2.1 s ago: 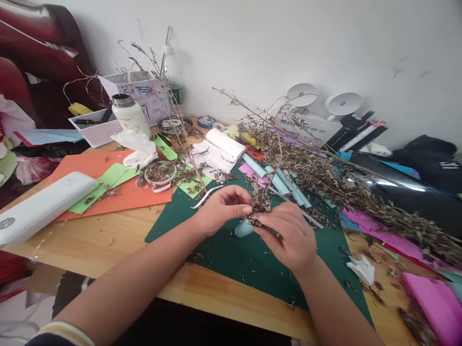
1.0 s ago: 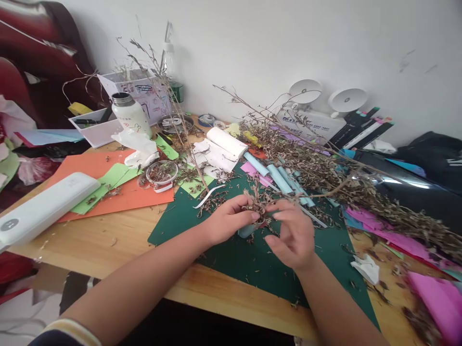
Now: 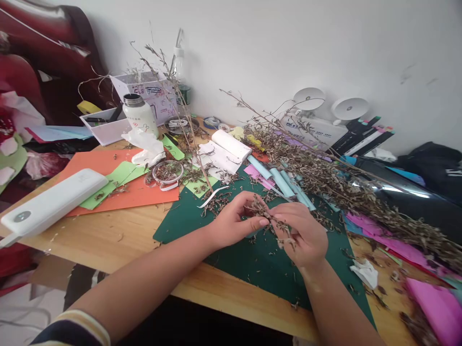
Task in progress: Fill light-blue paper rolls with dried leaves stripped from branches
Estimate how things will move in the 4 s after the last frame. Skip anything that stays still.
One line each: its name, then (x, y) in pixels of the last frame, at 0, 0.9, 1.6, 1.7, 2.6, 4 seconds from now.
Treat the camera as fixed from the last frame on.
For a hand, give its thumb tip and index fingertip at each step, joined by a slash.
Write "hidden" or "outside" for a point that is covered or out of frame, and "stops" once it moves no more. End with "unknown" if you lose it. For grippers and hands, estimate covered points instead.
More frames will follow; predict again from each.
short dried leafy branch: (274, 221) (301, 209) (304, 217) (303, 214) (289, 220) (276, 223)
left hand: (269, 223)/(264, 210) (268, 221)/(267, 223) (265, 223)/(271, 220) (265, 222)/(269, 221) (266, 225)/(265, 214) (272, 238)/(271, 226)
right hand: (276, 223)/(273, 219) (275, 219)/(272, 209) (277, 221)/(265, 221) (281, 222)/(265, 220) (293, 223)/(319, 214) (282, 223)/(282, 222)

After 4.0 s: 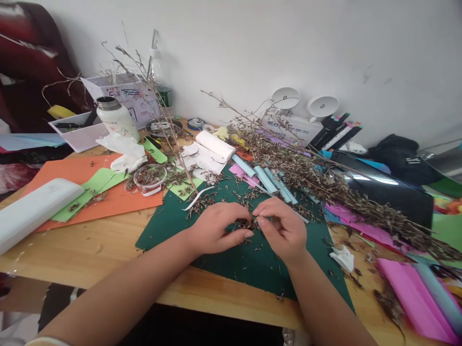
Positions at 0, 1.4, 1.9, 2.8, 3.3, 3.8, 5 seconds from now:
light-blue paper roll: hidden hidden hidden hidden (249, 237) (236, 252) hidden
left hand: (251, 235)/(250, 223) (258, 238)/(257, 244) (259, 243)/(259, 240) (260, 245)/(259, 226) (258, 254)/(259, 225) (255, 252)/(253, 226) (252, 233)/(256, 234)
right hand: (260, 219)/(259, 218) (408, 160)/(421, 173) (267, 207)/(259, 198) (259, 239)/(250, 238) (254, 238)/(257, 228) (248, 248)/(244, 227) (243, 236)/(242, 230)

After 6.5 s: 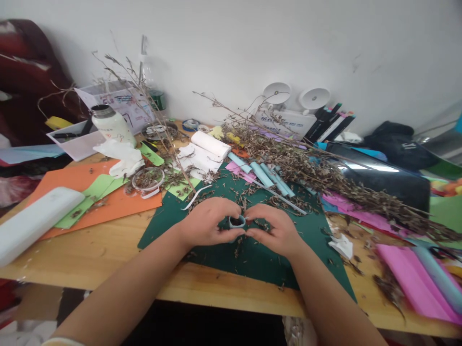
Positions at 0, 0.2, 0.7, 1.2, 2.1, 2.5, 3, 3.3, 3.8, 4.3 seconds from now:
left hand: (242, 232)/(237, 220) (246, 239)/(236, 225) (238, 249)/(231, 221) (244, 244)/(234, 228) (244, 242)/(237, 229) (242, 241)/(238, 228) (244, 241)/(231, 233) (243, 239)/(229, 233) (242, 235)/(235, 227) (239, 237)/(234, 228)
right hand: (246, 230)/(245, 222) (249, 229)/(247, 222) (243, 236)/(240, 229) (245, 234)/(250, 238) (253, 237)/(257, 245) (251, 222)/(234, 225) (231, 224)/(237, 231) (235, 227)/(234, 231) (230, 225)/(236, 230) (236, 226)/(243, 236)

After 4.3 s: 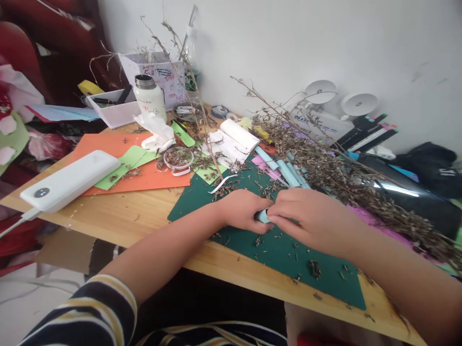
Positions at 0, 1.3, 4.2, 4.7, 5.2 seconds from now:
light-blue paper roll: (263, 217) (265, 218) (266, 220) (267, 222) (268, 239)
thin translucent stick: (284, 184) (362, 165) hidden hidden (297, 177)
left hand: (269, 226)/(263, 218) (269, 228)/(262, 223) (267, 230)/(265, 226) (266, 233)/(266, 229) (267, 240)/(263, 234)
right hand: (278, 214)/(279, 225) (345, 175)/(341, 163) unknown

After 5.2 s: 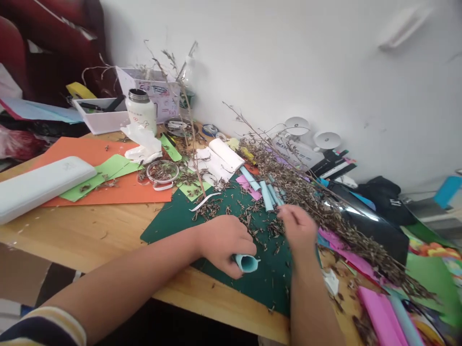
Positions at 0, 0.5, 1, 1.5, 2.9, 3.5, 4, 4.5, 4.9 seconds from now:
light-blue paper roll: (245, 262) (255, 226) (238, 205) (244, 213) (262, 232) (244, 247) (243, 245) stops
thin translucent stick: (276, 200) (293, 227) (293, 227) (293, 227) (293, 227) (293, 227) (280, 223) (363, 208) (335, 234)
left hand: (245, 264)/(242, 257) (255, 225)/(257, 214) (237, 187)/(237, 186) (244, 195)/(240, 190) (255, 227)/(257, 210) (259, 239)/(267, 228) (253, 239)/(260, 229) (255, 229)/(253, 231) (250, 221)/(253, 232)
right hand: (276, 211)/(268, 210) (267, 222)/(262, 208) (255, 242)/(249, 204) (252, 234)/(240, 216) (262, 243)/(260, 226) (246, 256)/(255, 243) (278, 224)/(280, 225) (356, 207)/(363, 209) (374, 217)/(318, 250)

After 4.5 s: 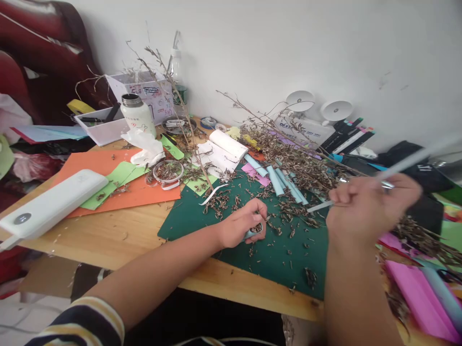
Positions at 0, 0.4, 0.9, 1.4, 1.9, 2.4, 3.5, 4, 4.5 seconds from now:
light-blue paper roll: (252, 232) (252, 231) (252, 231) (253, 234) (250, 235) (250, 234) (253, 232) (253, 232) (259, 251)
thin translucent stick: (375, 180) (338, 209) (263, 181) (301, 222) (278, 217) (276, 213) (277, 223) (296, 208) (310, 196)
left hand: (262, 216)/(261, 218) (255, 209)/(262, 220) (261, 210)/(258, 234) (263, 214)/(263, 230) (262, 218)/(264, 233) (264, 218)/(260, 234) (264, 216)/(262, 233) (264, 216)/(261, 233) (255, 247)/(261, 263)
right hand: (368, 179)/(376, 181) (379, 185)/(324, 229) (252, 205)/(250, 190) unknown

